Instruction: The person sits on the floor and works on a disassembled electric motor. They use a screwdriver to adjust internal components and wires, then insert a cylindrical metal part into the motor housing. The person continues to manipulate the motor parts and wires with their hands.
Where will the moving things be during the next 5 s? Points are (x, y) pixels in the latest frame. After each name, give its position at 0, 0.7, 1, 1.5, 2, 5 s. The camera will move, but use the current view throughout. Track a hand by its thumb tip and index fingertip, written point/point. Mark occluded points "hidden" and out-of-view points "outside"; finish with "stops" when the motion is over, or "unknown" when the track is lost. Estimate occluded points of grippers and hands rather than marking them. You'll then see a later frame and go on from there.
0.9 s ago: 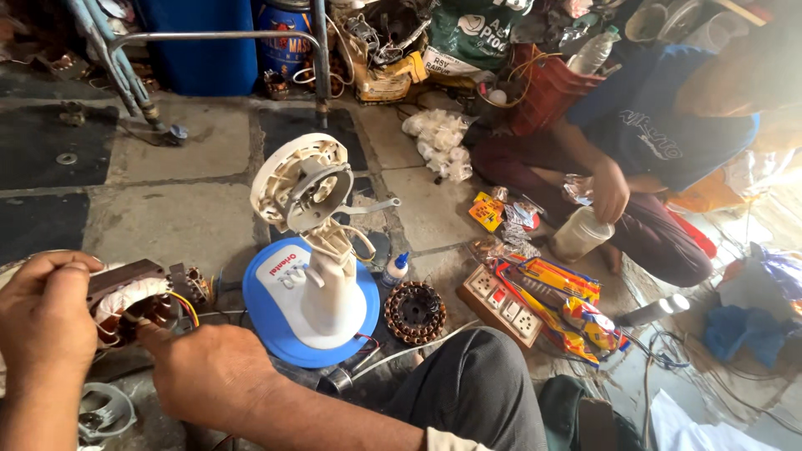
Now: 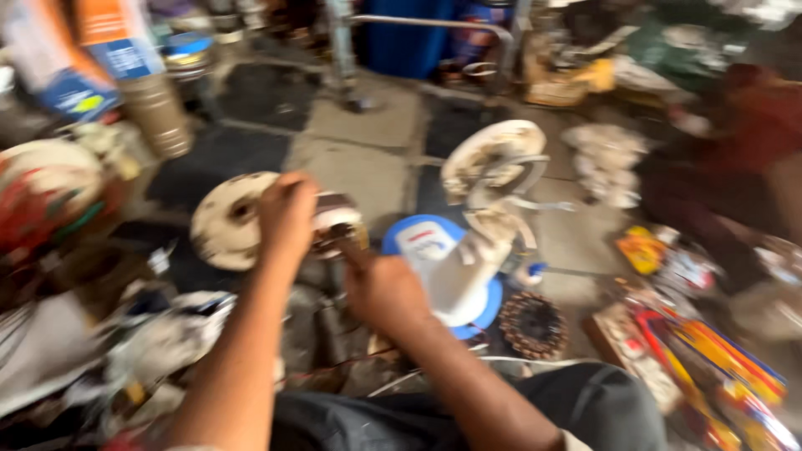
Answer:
right hand: (345, 271)/(341, 246) (337, 262)/(328, 243) (338, 263)/(329, 243) (337, 264)/(322, 240) (349, 267)/(345, 251) unknown

